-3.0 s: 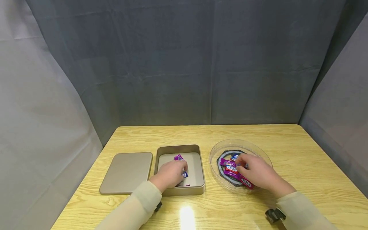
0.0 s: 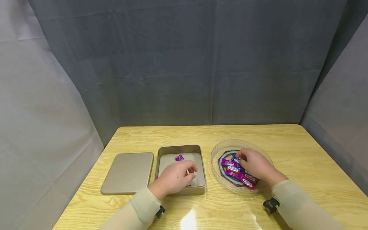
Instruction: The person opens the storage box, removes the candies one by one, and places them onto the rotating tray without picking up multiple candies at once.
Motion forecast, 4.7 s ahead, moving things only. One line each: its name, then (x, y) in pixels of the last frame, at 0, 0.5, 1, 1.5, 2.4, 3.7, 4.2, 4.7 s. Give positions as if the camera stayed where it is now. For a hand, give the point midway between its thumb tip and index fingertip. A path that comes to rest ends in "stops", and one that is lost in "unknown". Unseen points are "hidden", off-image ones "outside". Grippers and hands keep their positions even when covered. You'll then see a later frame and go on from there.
purple wrapped candy: (180, 158) (180, 158) (186, 166) (185, 171) (201, 165) (237, 165) (236, 164) hidden
left hand: (201, 171) (195, 168) (191, 166) (187, 171) (206, 165) (205, 172) (194, 172) (184, 186)
right hand: (241, 158) (238, 157) (235, 159) (232, 160) (213, 169) (238, 164) (239, 161) (233, 163)

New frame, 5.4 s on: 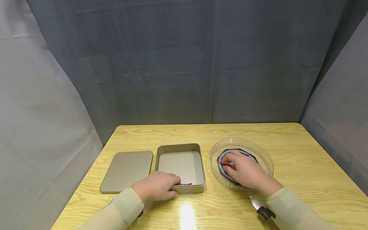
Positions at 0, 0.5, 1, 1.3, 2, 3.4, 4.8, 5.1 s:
purple wrapped candy: (185, 184) (187, 186) (186, 186) (185, 184) (184, 178) (235, 159) hidden hidden
left hand: (183, 189) (194, 189) (193, 189) (193, 188) (194, 176) (192, 168) (168, 178) (169, 178)
right hand: (227, 164) (227, 165) (226, 165) (224, 166) (222, 168) (237, 156) (232, 161) (230, 162)

